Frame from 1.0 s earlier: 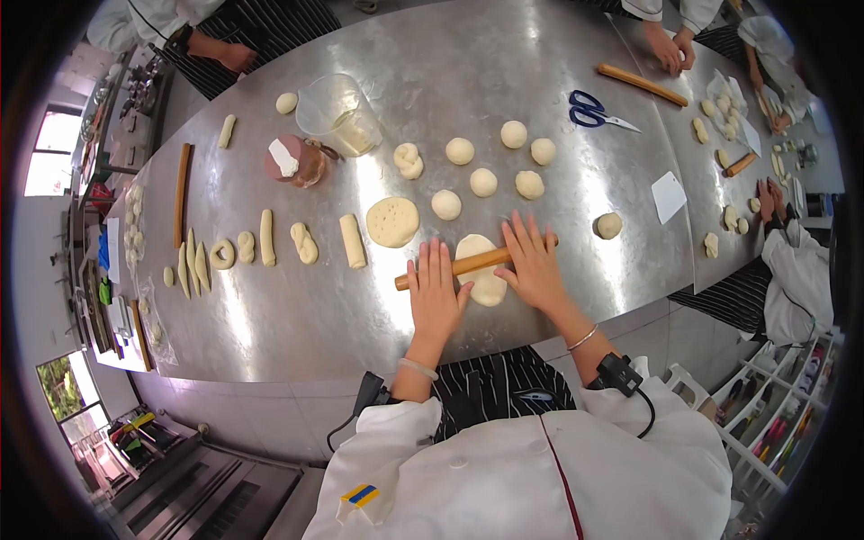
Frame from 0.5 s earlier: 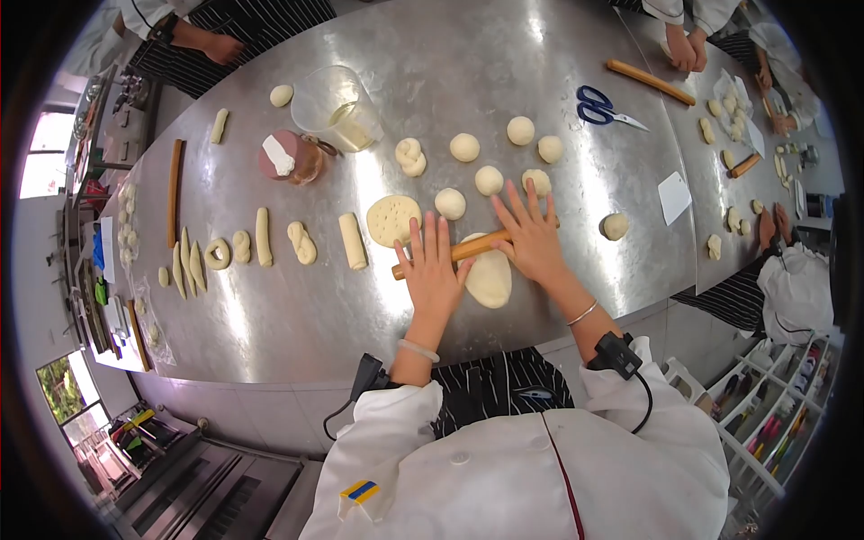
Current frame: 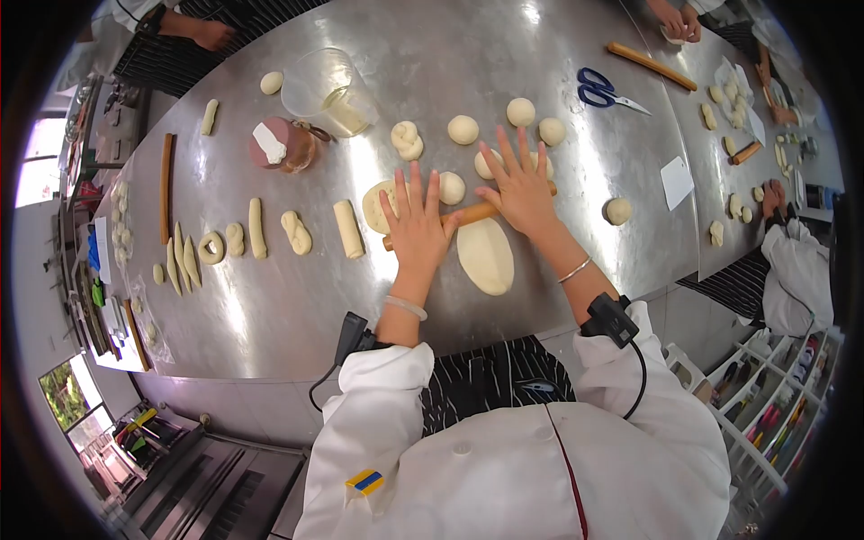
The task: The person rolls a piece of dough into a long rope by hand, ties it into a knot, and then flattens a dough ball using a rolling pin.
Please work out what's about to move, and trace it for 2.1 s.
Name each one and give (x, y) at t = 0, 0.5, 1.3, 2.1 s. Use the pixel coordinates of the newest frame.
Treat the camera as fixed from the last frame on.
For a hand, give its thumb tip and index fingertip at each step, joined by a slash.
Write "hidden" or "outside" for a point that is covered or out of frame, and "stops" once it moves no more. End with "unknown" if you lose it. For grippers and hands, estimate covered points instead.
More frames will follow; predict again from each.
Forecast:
wooden rolling pin: (470, 215) (468, 213) (488, 276) (483, 269)
left hand: (460, 213)/(434, 173) (436, 233)/(433, 214) (454, 296)/(449, 275) (444, 263)/(425, 232)

